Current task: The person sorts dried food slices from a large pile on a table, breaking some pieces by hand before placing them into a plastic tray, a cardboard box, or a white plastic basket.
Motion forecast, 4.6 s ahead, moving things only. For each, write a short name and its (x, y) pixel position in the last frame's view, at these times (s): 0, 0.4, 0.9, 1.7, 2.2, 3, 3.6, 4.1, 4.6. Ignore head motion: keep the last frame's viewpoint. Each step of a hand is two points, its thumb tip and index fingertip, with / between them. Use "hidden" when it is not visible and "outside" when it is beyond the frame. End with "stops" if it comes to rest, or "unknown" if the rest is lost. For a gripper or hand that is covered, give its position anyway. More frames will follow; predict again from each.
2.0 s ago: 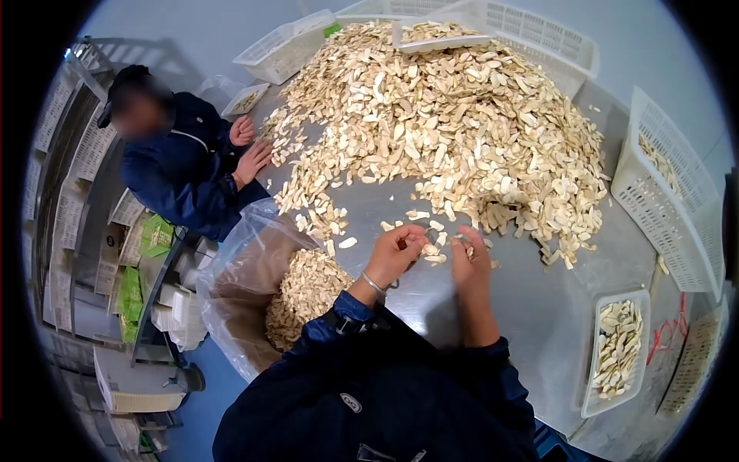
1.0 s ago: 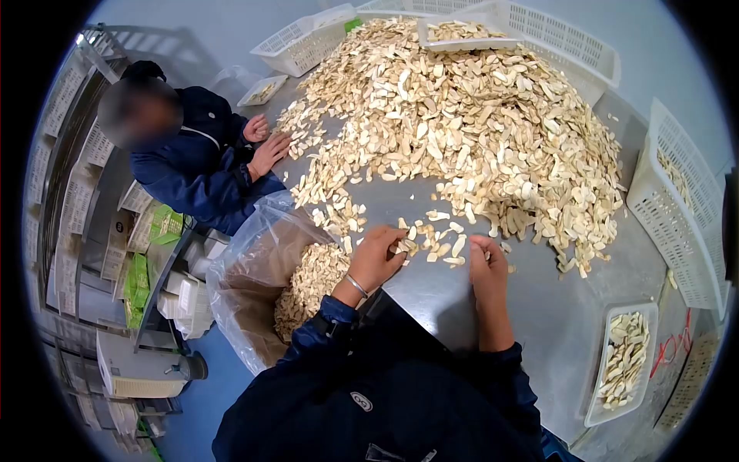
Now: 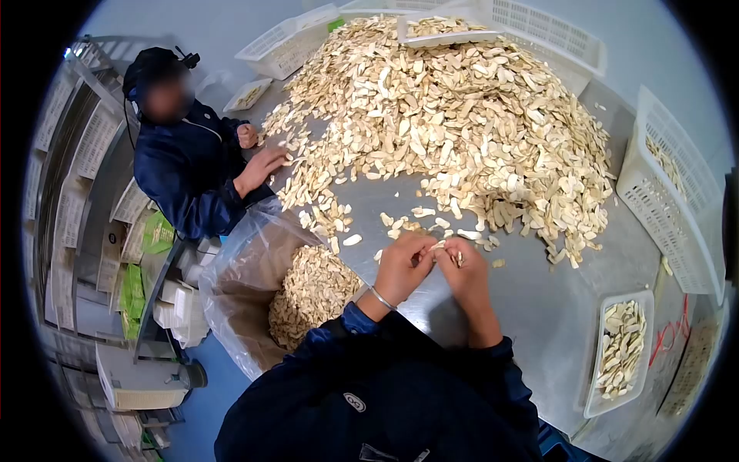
oval pale dried slice: hidden hidden hidden hidden hidden hidden hidden (370, 235) (401, 228)
left hand: (432, 253)/(435, 244) (432, 257)/(438, 245) (433, 258)/(438, 244) (433, 258)/(439, 254) (431, 255)/(435, 251) (428, 264)/(430, 256) (359, 242)/(362, 232) (364, 238)/(364, 229) (401, 236)/(400, 224)
right hand: (440, 252)/(444, 246) (440, 253)/(441, 246) (440, 254)/(440, 248) (443, 247)/(445, 256) (440, 250)/(434, 247) (433, 253)/(426, 249) (450, 245)/(443, 247) (442, 249)/(436, 249) (449, 243)/(436, 247)

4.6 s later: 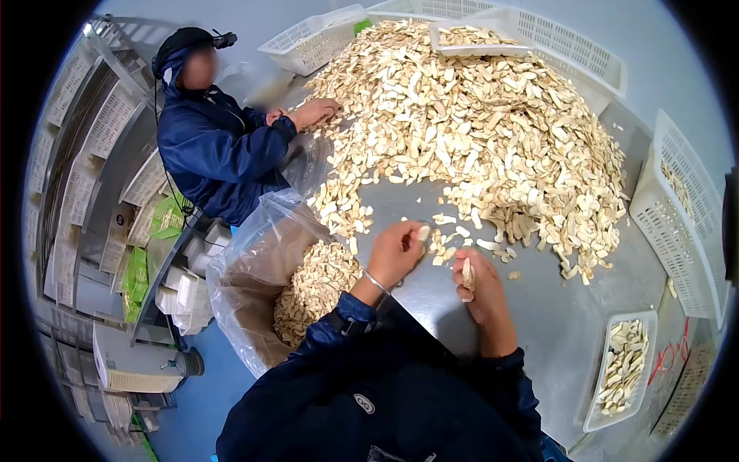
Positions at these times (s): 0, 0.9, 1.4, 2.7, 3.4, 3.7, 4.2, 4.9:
small bunch of pale dried slices: (468, 274) (536, 271) (515, 269) (512, 267) (500, 276) (499, 274) (558, 289) (619, 362)
thin pale dried slice: hidden hidden hidden hidden (459, 246) (474, 259) (475, 259) hidden
left hand: (424, 242)/(423, 230) (415, 228)/(417, 221) (474, 229)/(475, 221) (451, 226)/(450, 223) (456, 251)/(458, 246) (469, 260)/(476, 255) (473, 264)/(478, 253) (413, 240)/(415, 228)
right hand: (471, 252)/(458, 255) (542, 246)/(535, 245) (520, 246)/(507, 244) (515, 248)/(505, 239) (499, 251)/(492, 250) (486, 255)/(483, 253) (580, 255)/(574, 244) (533, 286)/(541, 270)

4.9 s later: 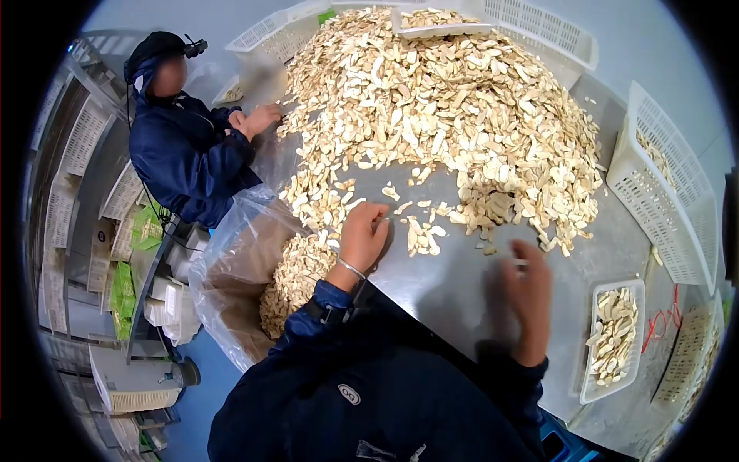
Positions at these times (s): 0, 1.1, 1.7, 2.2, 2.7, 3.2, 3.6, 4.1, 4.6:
small oblong dried slice: (592, 340) (592, 340) (592, 340) (572, 339) (559, 339) (603, 327) hidden hidden hidden
handful of pale dried slices: hidden (420, 219) (443, 263) (434, 265) (429, 285) (424, 306) (421, 293) (413, 288) (406, 284)
left hand: (385, 223)/(385, 210) (415, 226)/(420, 215) (431, 238)/(450, 246) (436, 248)/(447, 246) (444, 290)/(441, 299) (444, 289)/(454, 294) (431, 280)/(443, 279) (419, 269)/(431, 272) (415, 269)/(427, 266)
right hand: (510, 259)/(518, 243) (447, 264)/(452, 258) (466, 259)/(460, 249) (564, 329)/(574, 314) (563, 344)/(574, 330) (600, 330)/(614, 316) (451, 230)/(451, 211) (398, 212)/(406, 209) (476, 202)/(478, 197)

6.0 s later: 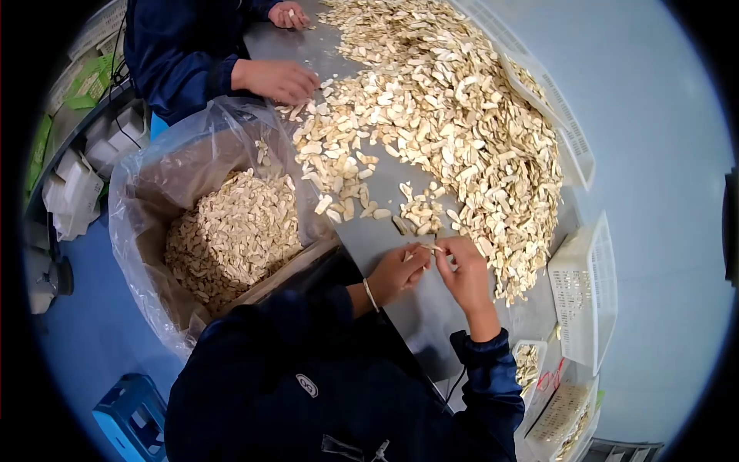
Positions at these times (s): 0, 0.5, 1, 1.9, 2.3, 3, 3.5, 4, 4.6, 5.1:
handful of pale dried slices: (410, 258) (417, 265) (419, 264) (421, 283) (418, 281) (418, 282) (412, 281) (406, 284) (410, 285) (404, 281)
left hand: (428, 253)/(427, 264) (435, 264)/(441, 259) (435, 267)/(440, 261) (434, 271)/(439, 274) (433, 264)/(441, 271) (432, 268)/(440, 274) (426, 257)/(436, 269) (431, 260)/(440, 270) (434, 265)/(440, 280) (421, 262)/(432, 266)
right hand: (439, 253)/(442, 244) (445, 266)/(443, 261) (444, 269)/(445, 261) (460, 217)/(461, 211) (436, 222)/(441, 204) (418, 223)/(426, 216) (411, 210)/(414, 195) (439, 208)/(436, 205) (467, 222)/(465, 214) (455, 229)/(456, 220)

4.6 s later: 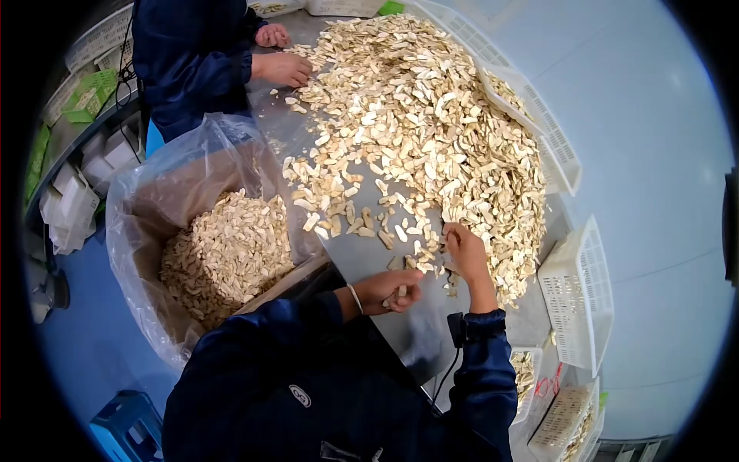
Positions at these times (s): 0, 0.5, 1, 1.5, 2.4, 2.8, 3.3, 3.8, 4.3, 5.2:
handful of pale dried slices: (396, 296) (390, 292) (394, 293) (391, 297) (391, 297) (392, 297) (392, 294) (392, 294) (395, 272) (398, 245)
left hand: (419, 276)/(426, 290) (406, 274)/(417, 277) (412, 277)/(426, 281) (413, 281)/(423, 291) (414, 280)/(424, 288) (413, 281)/(424, 284) (412, 278)/(425, 269) (413, 278)/(429, 276) (411, 246)/(414, 256) (411, 225)/(418, 227)
right hand: (450, 234)/(449, 226) (439, 241)/(439, 232) (417, 244)/(415, 245) (397, 247)/(398, 242) (396, 240)/(399, 233) (442, 229)/(440, 219) (430, 211)/(427, 203) (411, 206)/(411, 194) (441, 226)/(440, 212) (430, 176)/(438, 174)

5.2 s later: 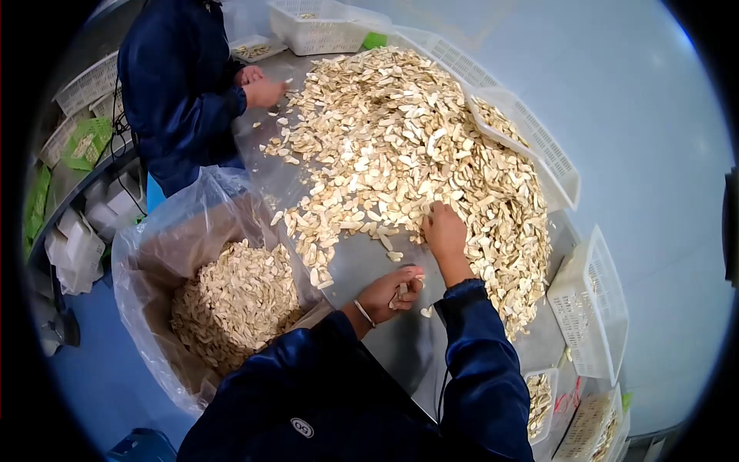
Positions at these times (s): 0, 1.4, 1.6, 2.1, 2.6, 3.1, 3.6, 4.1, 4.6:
handful of pale dried slices: (401, 293) (396, 278) (393, 277) (394, 278) (391, 276) (405, 293) (407, 285) (403, 292) (404, 293)
left hand: (412, 273)/(420, 273) (395, 253)/(407, 254) (395, 254)/(406, 257) (396, 256)/(408, 257) (392, 252)/(403, 253) (416, 273)/(422, 282) (415, 263)/(421, 274) (413, 269)/(417, 281) (417, 274)/(424, 280)
right hand: (427, 218)/(436, 215) (411, 220)/(413, 214) (402, 209)/(401, 204) (399, 210)/(396, 205) (408, 227)/(406, 226) (435, 250)/(442, 250) (428, 268)/(438, 270) (426, 280)/(432, 277) (437, 270)/(432, 276)

